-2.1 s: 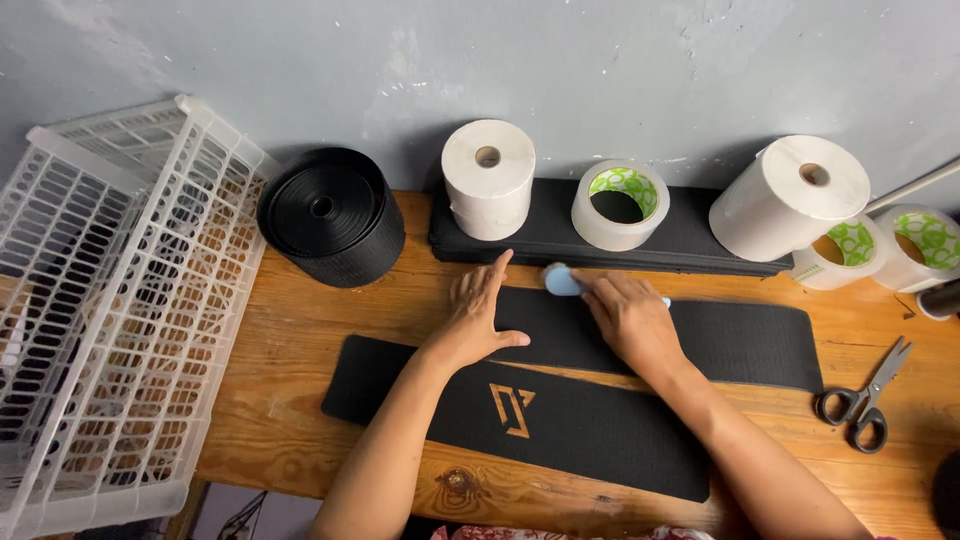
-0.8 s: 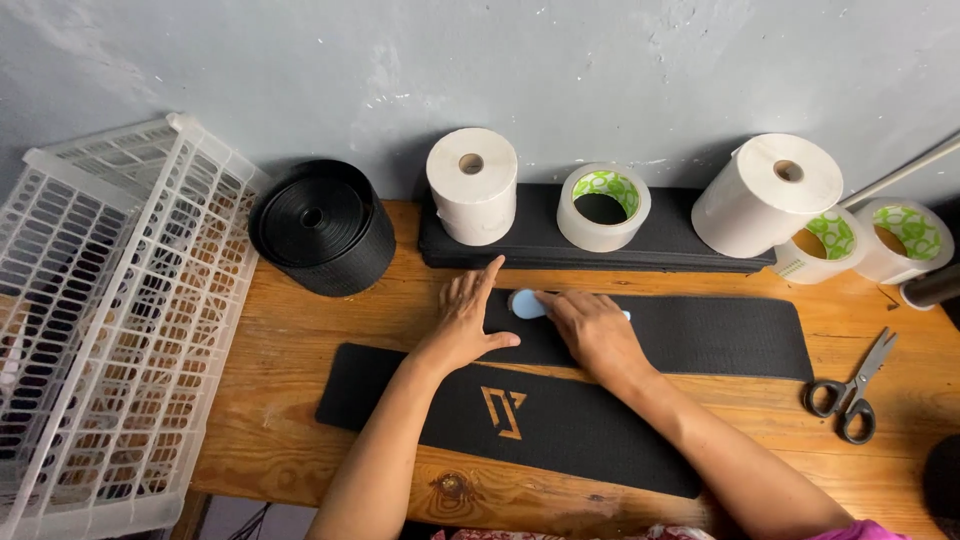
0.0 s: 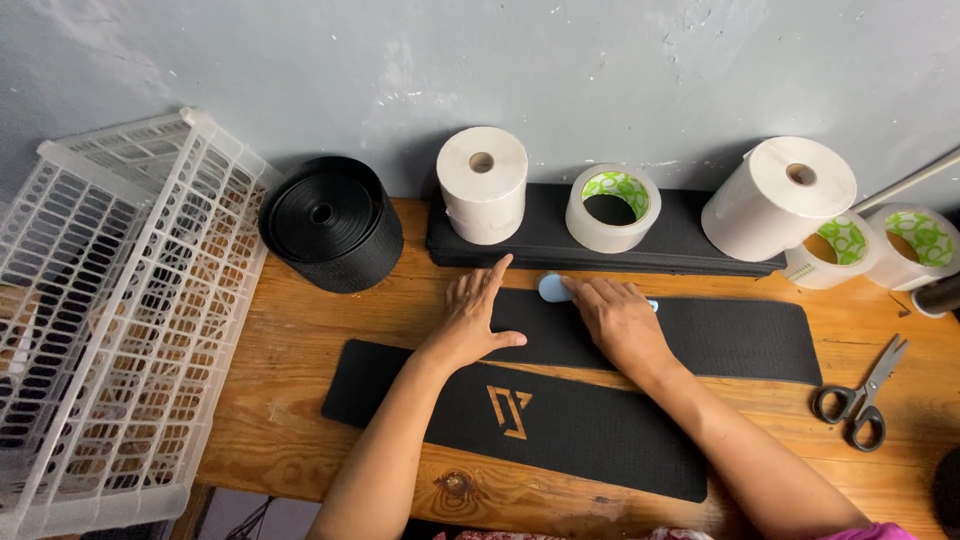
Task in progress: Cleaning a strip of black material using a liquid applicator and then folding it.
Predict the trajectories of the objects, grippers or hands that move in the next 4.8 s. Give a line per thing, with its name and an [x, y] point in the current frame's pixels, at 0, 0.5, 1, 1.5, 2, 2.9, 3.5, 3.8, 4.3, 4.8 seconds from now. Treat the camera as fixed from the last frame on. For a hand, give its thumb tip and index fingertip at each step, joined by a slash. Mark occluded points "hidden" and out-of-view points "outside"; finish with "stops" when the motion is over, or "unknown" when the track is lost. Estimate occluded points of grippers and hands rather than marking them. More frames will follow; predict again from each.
light blue cleaning brush: [585, 295] [585, 294] [577, 306] [576, 307] [580, 294] [600, 292] [705, 314] [763, 300] [773, 296] [751, 315]
plain black material strip: [642, 333] [640, 331] [638, 333] [639, 335] [640, 335] [634, 334] [605, 334] [603, 332] [590, 334] [594, 335]
left hand: [525, 342]/[509, 256] [527, 342]/[509, 255] [525, 341]/[509, 255] [525, 341]/[509, 256] [525, 343]/[509, 256] [523, 345]/[492, 250] [496, 341]/[483, 285] [482, 340]/[473, 290] stops
right hand: [576, 298]/[570, 290] [577, 297]/[570, 285] [561, 309]/[555, 296] [562, 309]/[557, 299] [568, 297]/[561, 288] [586, 298]/[577, 284] [688, 321]/[681, 303] [750, 306]/[735, 282] [765, 303]/[748, 279] [739, 319]/[726, 309]

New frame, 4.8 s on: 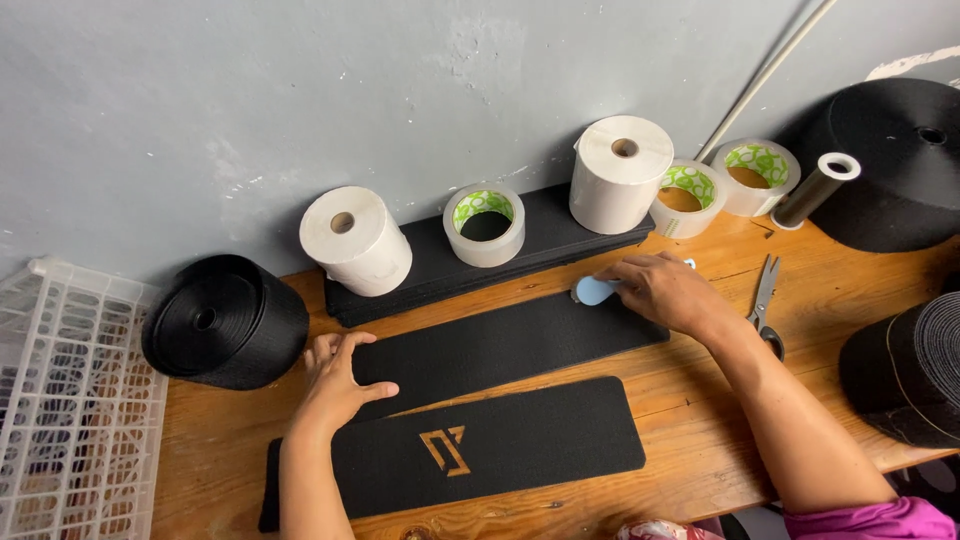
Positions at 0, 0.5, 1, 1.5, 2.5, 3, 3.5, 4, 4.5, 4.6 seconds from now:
light blue cleaning brush: [627, 282] [624, 290] [654, 265] [679, 261] [671, 283] [677, 260] [662, 257] [633, 266] [618, 272] [580, 290]
right hand: [619, 289]/[606, 284] [611, 296]/[596, 288] [641, 272]/[631, 265] [665, 264]/[651, 257] [656, 292]/[643, 284] [663, 265]/[653, 260] [651, 263]/[639, 249] [616, 271]/[612, 256] [598, 279]/[594, 263] [570, 299]/[562, 285]

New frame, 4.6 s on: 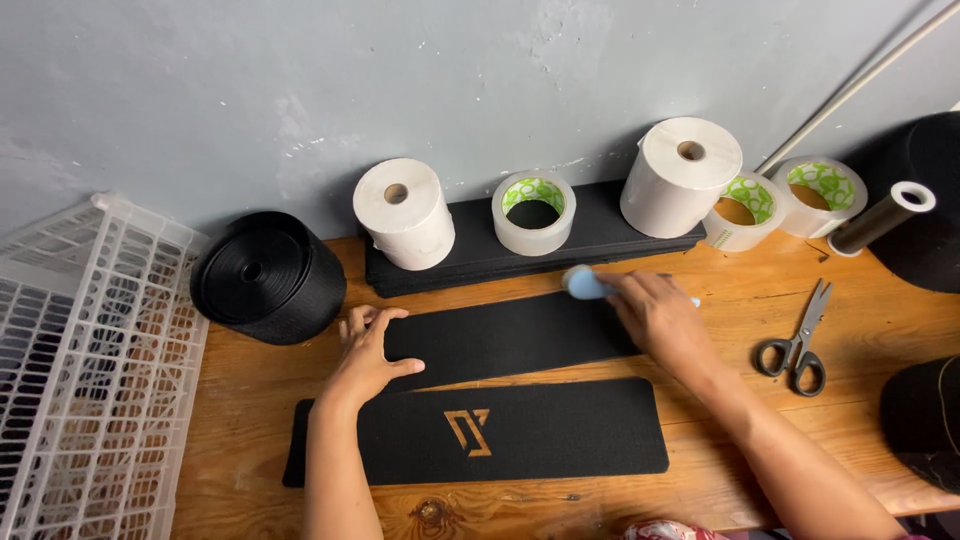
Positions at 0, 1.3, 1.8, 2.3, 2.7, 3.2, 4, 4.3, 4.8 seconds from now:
light blue cleaning brush: [622, 291] [684, 281] [704, 275] [702, 276] [699, 267] [680, 291] [702, 302] [671, 293] [611, 329]
left hand: [418, 368]/[403, 317] [418, 367]/[404, 315] [415, 367]/[400, 312] [414, 364]/[398, 310] [403, 363]/[391, 313] [383, 344]/[379, 308] [398, 350]/[413, 358] [391, 356]/[386, 311] [393, 349]/[399, 318]
right hand: [610, 298]/[604, 284] [663, 281]/[666, 269] [678, 279]/[682, 262] [677, 281]/[676, 262] [660, 295]/[666, 253] [655, 313]/[673, 301] [684, 317]/[675, 305] [656, 303]/[651, 276] [602, 336]/[587, 322]

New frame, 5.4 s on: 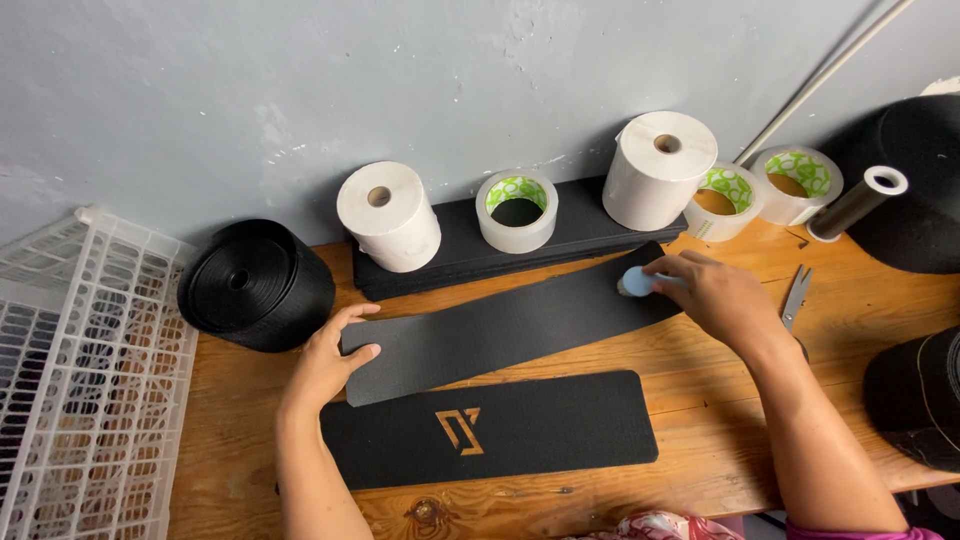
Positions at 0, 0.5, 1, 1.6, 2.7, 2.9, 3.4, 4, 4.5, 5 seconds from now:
light blue cleaning brush: [674, 282] [682, 278] [679, 280] [696, 299] [716, 322] stops
plain black material strip: [514, 327] [515, 324] [509, 329] [512, 331] [521, 309] [522, 301] [527, 313] [555, 305] [541, 311] [523, 295]
left hand: [378, 347]/[378, 307] [375, 350]/[380, 309] [376, 349]/[379, 310] [368, 337]/[373, 307] [347, 330]/[332, 306] [346, 326]/[337, 300] [332, 326]/[350, 312] [323, 328]/[333, 322] [326, 329]/[329, 328] [322, 336]/[312, 328]
right hand: [656, 283]/[653, 273] [659, 279]/[652, 269] [657, 286]/[653, 274] [656, 282]/[658, 257] [683, 278]/[676, 274] [684, 278]/[668, 263] [691, 269]/[678, 225] [764, 264]/[724, 265] [731, 260]/[709, 258] [723, 256]/[727, 276]

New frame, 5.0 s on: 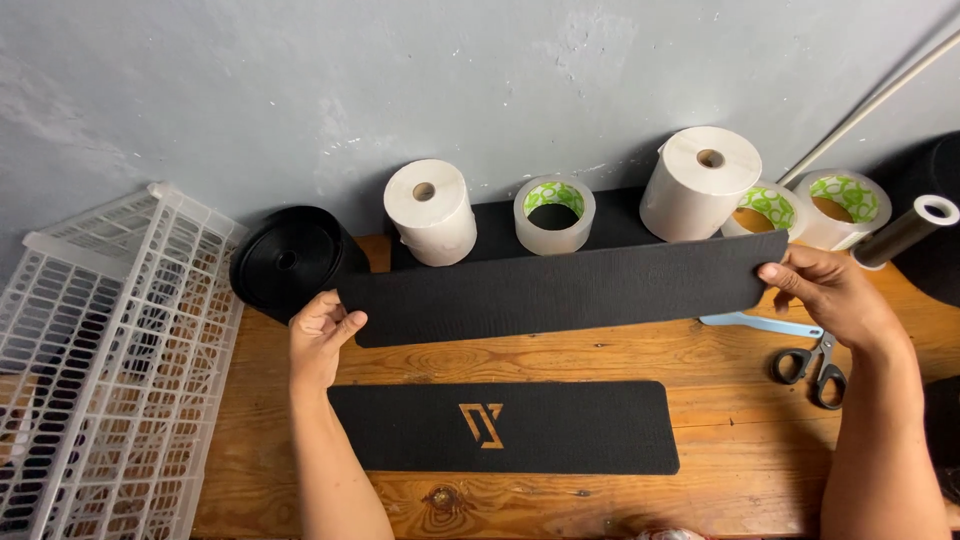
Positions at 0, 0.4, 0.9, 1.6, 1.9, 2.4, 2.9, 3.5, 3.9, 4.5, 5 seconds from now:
plain black material strip: [558, 293] [562, 301] [545, 317] [536, 320] [538, 314] [543, 322] [545, 326] [535, 335] [528, 328] [533, 326] [555, 330]
left hand: [363, 315]/[354, 308] [368, 323]/[358, 310] [375, 332]/[374, 314] [509, 375]/[502, 293] [508, 357]/[499, 303] [516, 348]/[504, 303] [513, 345]/[513, 301] [526, 354]/[521, 316] [513, 343]/[511, 312] [509, 343]/[507, 310] [525, 344]/[526, 314]
right hand: [763, 269]/[766, 290] [759, 285]/[750, 265] [717, 295]/[700, 290] [695, 293]/[688, 289] [701, 290]/[697, 288] [705, 266]/[711, 232] [594, 360]/[583, 286] [585, 363]/[569, 310] [622, 347]/[614, 295] [652, 351]/[638, 287] [599, 342]/[590, 315]

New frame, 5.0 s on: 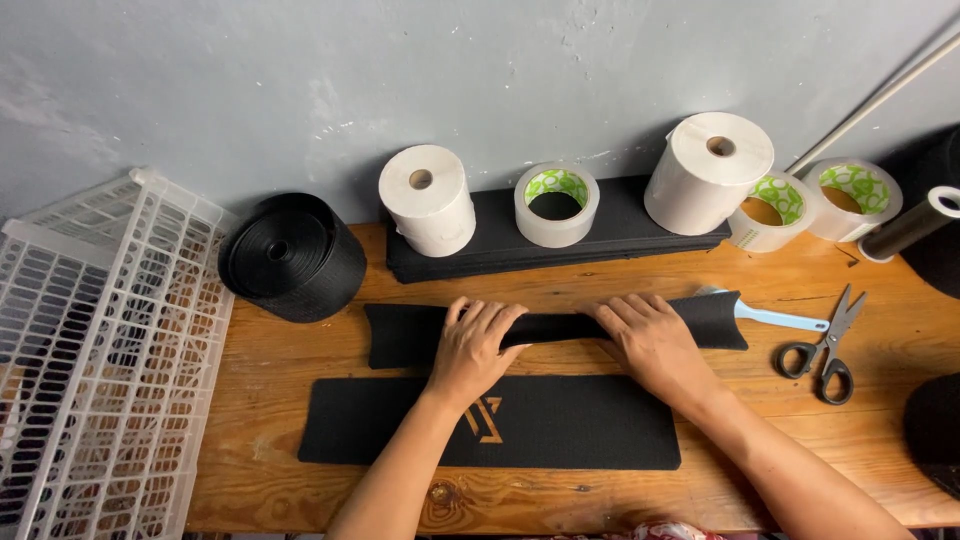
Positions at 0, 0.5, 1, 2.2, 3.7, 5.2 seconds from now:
plain black material strip: [554, 327] [583, 301] [579, 301] [555, 338] [531, 324] [577, 314]
left hand: [522, 341]/[524, 310] [457, 321]/[466, 290] [443, 321]/[447, 293] [528, 355]/[529, 318] [503, 342]/[503, 310] [472, 339]/[477, 293]
right hand: [599, 339]/[589, 311] [640, 311]/[640, 286] [639, 314]/[640, 285] [575, 365]/[564, 314] [641, 339]/[632, 302] [623, 333]/[613, 307]

